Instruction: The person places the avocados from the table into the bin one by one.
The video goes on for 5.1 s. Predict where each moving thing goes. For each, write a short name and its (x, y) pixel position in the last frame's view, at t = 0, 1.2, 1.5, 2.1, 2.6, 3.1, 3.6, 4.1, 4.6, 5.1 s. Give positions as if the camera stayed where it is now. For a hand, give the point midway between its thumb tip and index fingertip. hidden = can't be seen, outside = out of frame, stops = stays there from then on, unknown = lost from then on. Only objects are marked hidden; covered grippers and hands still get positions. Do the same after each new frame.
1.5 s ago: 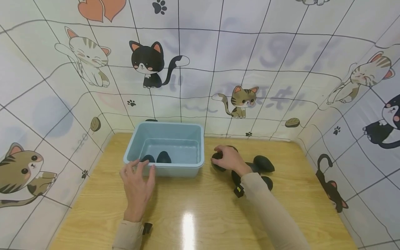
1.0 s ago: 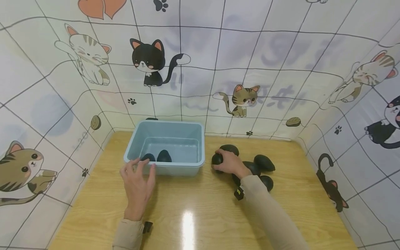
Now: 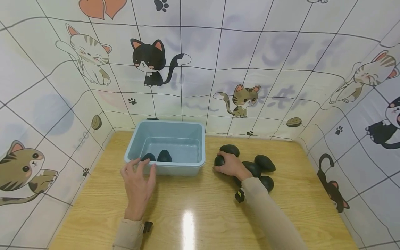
dark green avocado: (221, 162) (221, 160) (222, 158) (222, 157) (224, 153) (225, 149) (225, 148) (225, 146) (223, 144) (222, 141)
right hand: (218, 160) (219, 159) (219, 158) (220, 155) (221, 152) (222, 148) (222, 147) (221, 145) (219, 142) (218, 140)

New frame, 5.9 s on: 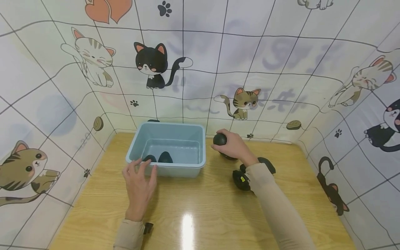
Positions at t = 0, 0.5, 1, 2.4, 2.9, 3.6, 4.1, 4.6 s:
dark green avocado: (221, 140) (217, 138) (211, 137) (197, 140) (191, 141) (178, 163) stops
right hand: (216, 139) (213, 138) (207, 136) (193, 140) (187, 142) (191, 142) (197, 141) (203, 138)

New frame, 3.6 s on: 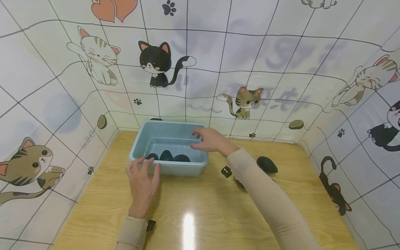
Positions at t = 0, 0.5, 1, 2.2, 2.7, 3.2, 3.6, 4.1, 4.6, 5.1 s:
right hand: (194, 140) (200, 139) (206, 137) (217, 141) (221, 143) (224, 144) (226, 146) (228, 148) (231, 154) (231, 155)

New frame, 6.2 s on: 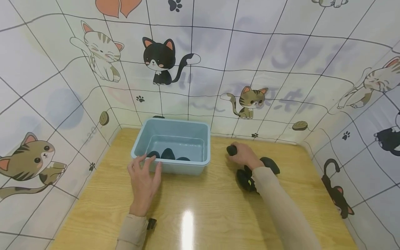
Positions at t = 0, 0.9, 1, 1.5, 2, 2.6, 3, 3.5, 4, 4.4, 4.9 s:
dark green avocado: (234, 151) (232, 148) (232, 148) (228, 146) (227, 144) (224, 143) (222, 141) (219, 139) (215, 137) (211, 137) (208, 137)
right hand: (232, 151) (229, 148) (229, 148) (226, 146) (224, 145) (221, 144) (219, 142) (216, 141) (212, 139) (209, 139) (205, 138)

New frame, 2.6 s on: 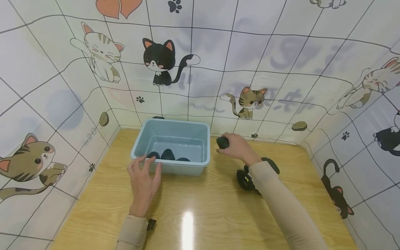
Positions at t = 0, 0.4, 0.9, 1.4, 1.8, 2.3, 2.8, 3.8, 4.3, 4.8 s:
dark green avocado: (224, 143) (222, 141) (219, 140) (215, 138) (211, 138) (208, 137) (204, 140) (192, 141) (190, 154) (190, 154)
right hand: (221, 145) (219, 142) (216, 141) (212, 140) (209, 140) (205, 139) (201, 141) (190, 143) (195, 141) (201, 142)

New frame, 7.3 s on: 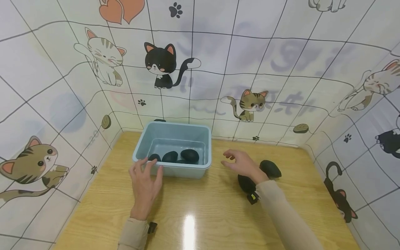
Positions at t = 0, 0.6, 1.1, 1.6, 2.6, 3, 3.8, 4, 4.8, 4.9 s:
dark green avocado: (246, 183) (246, 183) (246, 183) (246, 183) (246, 183) (244, 182) (245, 182) (245, 181) (240, 175) (239, 173)
right hand: (225, 159) (227, 163) (228, 165) (230, 167) (237, 176) (239, 178) (241, 180) (240, 179) (231, 170) (231, 168)

